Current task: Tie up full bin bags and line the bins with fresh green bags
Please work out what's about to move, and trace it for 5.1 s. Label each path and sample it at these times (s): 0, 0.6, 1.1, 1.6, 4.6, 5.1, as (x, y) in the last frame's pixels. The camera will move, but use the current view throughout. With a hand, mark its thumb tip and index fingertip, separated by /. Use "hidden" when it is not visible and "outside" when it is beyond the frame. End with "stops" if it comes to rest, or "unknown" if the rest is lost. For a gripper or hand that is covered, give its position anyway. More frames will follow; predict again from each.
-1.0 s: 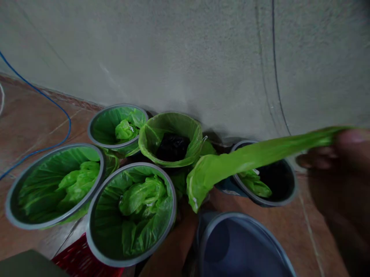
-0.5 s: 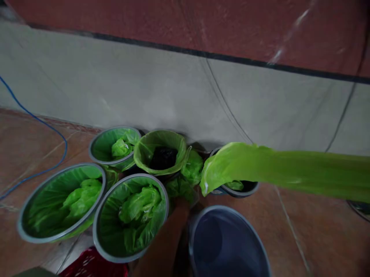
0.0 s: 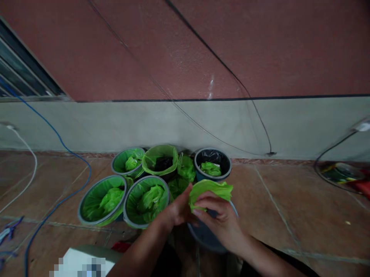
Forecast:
green plastic bin bag: (209, 192) (201, 216) (207, 205) (218, 200) (221, 186) (227, 178)
right hand: (193, 209)/(191, 214) (209, 216)/(212, 197) (233, 208)/(231, 208) (271, 202)/(268, 191) (263, 193)/(261, 190) (260, 203)/(266, 196)

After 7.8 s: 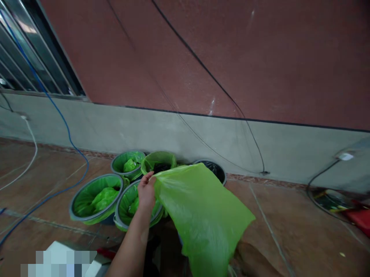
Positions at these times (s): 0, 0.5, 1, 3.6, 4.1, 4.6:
green plastic bin bag: (203, 215) (197, 216) (224, 218) hidden hidden outside
left hand: (156, 177)/(153, 174) (143, 190)/(140, 185) (151, 213)/(152, 208) (208, 233)/(207, 237) unknown

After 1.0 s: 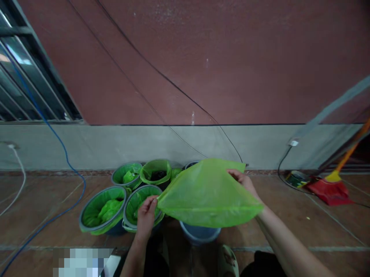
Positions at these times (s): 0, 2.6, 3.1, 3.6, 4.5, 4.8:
green plastic bin bag: (208, 194) (323, 264) (287, 250) (238, 229) (205, 250) (201, 242)
left hand: (159, 200)/(158, 198) (201, 211)/(201, 215) unknown

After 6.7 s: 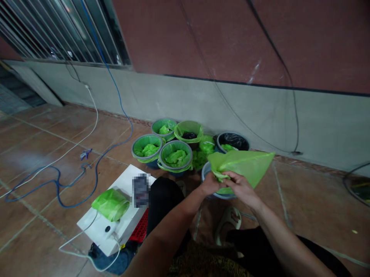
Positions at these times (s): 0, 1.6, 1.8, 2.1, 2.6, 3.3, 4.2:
green plastic bin bag: (240, 167) (220, 175) (220, 174) (221, 172) (223, 176) (223, 177) (223, 173)
left hand: (233, 187)/(229, 177) (217, 178)/(216, 174) (216, 176)/(217, 174) (211, 167)/(212, 170) (200, 161)/(199, 163) (215, 168)/(216, 170) (215, 161)/(216, 161)

